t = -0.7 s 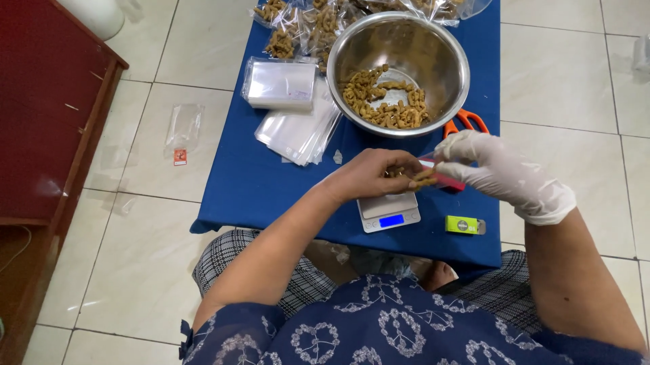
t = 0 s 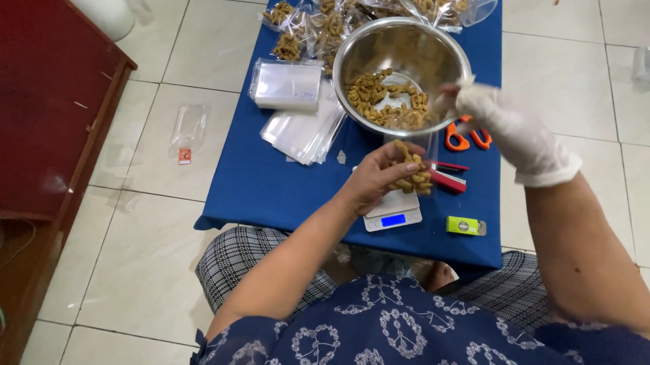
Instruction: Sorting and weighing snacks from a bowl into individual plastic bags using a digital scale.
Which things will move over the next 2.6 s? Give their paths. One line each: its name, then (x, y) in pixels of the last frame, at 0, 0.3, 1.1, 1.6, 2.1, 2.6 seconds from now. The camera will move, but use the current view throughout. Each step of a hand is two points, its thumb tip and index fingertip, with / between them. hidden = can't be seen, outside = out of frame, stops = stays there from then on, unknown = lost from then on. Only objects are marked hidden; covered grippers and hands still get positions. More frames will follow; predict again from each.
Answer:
clear plastic bag of snacks: (411, 170) (413, 179) (402, 185) (408, 191) stops
left hand: (416, 167)/(421, 155) (423, 170)/(422, 168) (390, 150)/(402, 148) (392, 154)/(405, 149) (389, 156)/(403, 144) (409, 157)/(411, 158)
right hand: (455, 102)/(437, 107) (415, 157)/(413, 157) (414, 158)/(416, 154) (415, 152)/(414, 140) (426, 157)/(421, 151) (430, 164)/(423, 142)

